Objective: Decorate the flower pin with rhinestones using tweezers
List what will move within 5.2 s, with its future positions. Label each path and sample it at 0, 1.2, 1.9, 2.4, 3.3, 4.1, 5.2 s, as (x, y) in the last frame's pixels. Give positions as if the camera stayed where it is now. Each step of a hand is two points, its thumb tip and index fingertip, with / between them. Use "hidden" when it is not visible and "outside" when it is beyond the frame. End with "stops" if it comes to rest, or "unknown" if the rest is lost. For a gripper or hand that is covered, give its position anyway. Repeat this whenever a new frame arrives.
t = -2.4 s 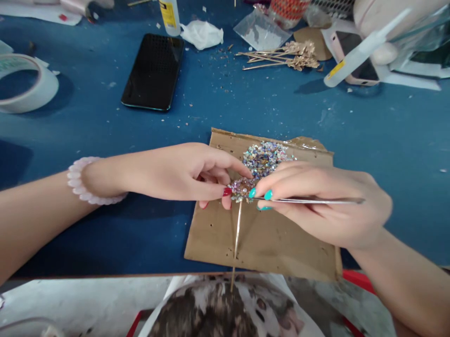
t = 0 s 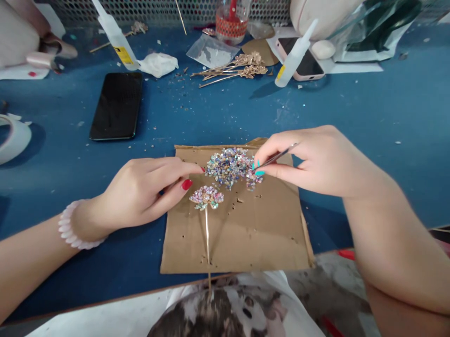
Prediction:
metal tweezers: (273, 159) (275, 161) (274, 189) (255, 194) (252, 195) (253, 196) (250, 200)
left hand: (183, 181)/(203, 174) (186, 183)/(205, 176) (196, 192)/(216, 182) (195, 194)/(218, 185) (194, 195)/(218, 188) (194, 194)/(218, 187) (196, 197)/(218, 192)
right hand: (260, 167)/(261, 170) (258, 168)/(259, 172) (237, 196)/(241, 199) (221, 201)/(225, 206) (221, 200)/(224, 208) (222, 199)/(223, 209) (221, 204)/(225, 212)

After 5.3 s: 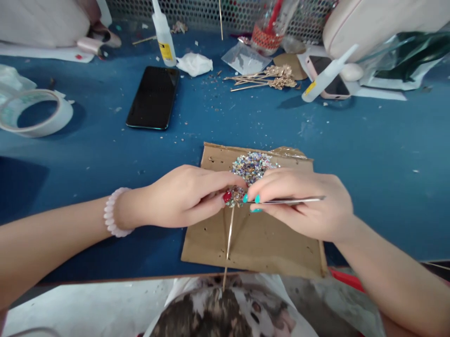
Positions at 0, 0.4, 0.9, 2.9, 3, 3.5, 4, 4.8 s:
metal tweezers: (283, 201) (273, 200) (265, 199) (285, 182) (283, 184) (286, 183) stops
right hand: (251, 203)/(258, 208) (251, 202)/(254, 205) (251, 202)/(250, 205) (270, 190)/(267, 186) (271, 189)/(269, 186) stops

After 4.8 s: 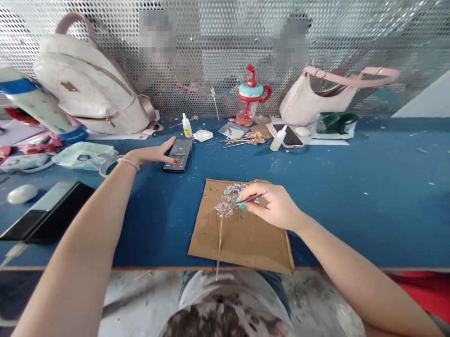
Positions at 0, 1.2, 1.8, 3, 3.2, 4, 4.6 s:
left hand: (177, 160)/(177, 138) (179, 156)/(176, 137) (179, 154)/(176, 137) (181, 156)/(178, 138) (181, 157)/(177, 139) (179, 152)/(177, 136) (171, 138)/(172, 132)

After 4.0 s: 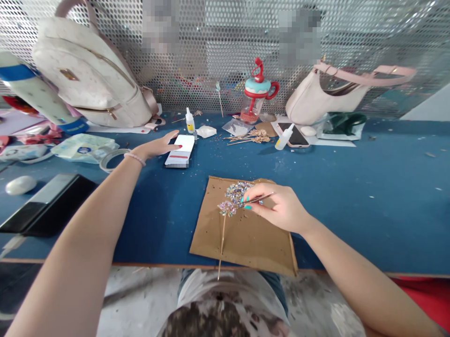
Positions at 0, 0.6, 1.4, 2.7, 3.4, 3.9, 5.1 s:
left hand: (182, 148)/(180, 131) (174, 133)/(175, 127) stops

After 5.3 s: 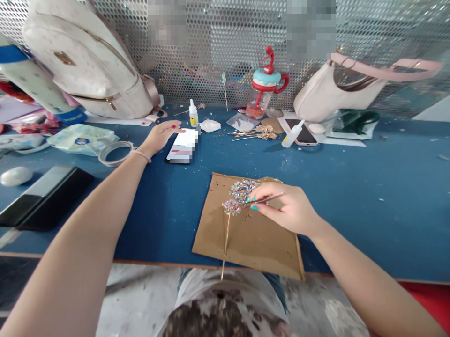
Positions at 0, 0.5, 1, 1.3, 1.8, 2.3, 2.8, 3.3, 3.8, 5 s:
metal tweezers: (264, 199) (264, 199) (265, 199) (264, 199) (268, 200) (277, 188) (281, 168) (282, 170) (285, 173) (277, 168)
left hand: (176, 126)/(181, 123) (176, 125)/(182, 122) (179, 128)/(184, 127) (179, 129)/(183, 124) (179, 129)/(181, 122) (180, 135)/(180, 124) (186, 138)/(189, 126) (184, 135)/(190, 127) (178, 139)/(187, 144) (174, 128)/(180, 124)
right hand: (253, 203)/(252, 200) (253, 203)/(252, 201) (254, 203)/(252, 201) (254, 203)/(253, 201) (257, 203)/(256, 200) (264, 190)/(263, 187) (272, 169)/(272, 168) (273, 173)/(274, 171) (276, 175)/(275, 175) (271, 168)/(270, 168)

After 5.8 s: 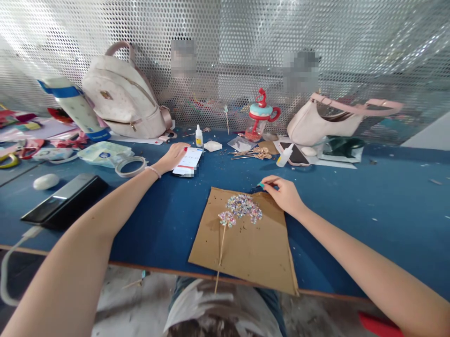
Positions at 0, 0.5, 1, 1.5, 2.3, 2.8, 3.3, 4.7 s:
metal tweezers: (268, 183) (268, 183) (267, 184) (269, 183) (268, 184) (267, 185) (264, 190) (246, 222)
left hand: (190, 155)/(190, 147) (190, 156)/(191, 148) (190, 156)/(191, 148) (199, 161)/(204, 160) (218, 214)/(219, 222) (219, 214)/(227, 217) (218, 222)/(231, 214) (218, 224)/(230, 214)
right hand: (263, 184)/(262, 186) (263, 184)/(261, 186) (263, 185)/(261, 186) (263, 185)/(261, 187) (263, 185)/(261, 187) (263, 186)/(260, 188) (260, 191)/(256, 192) (244, 224)/(240, 225)

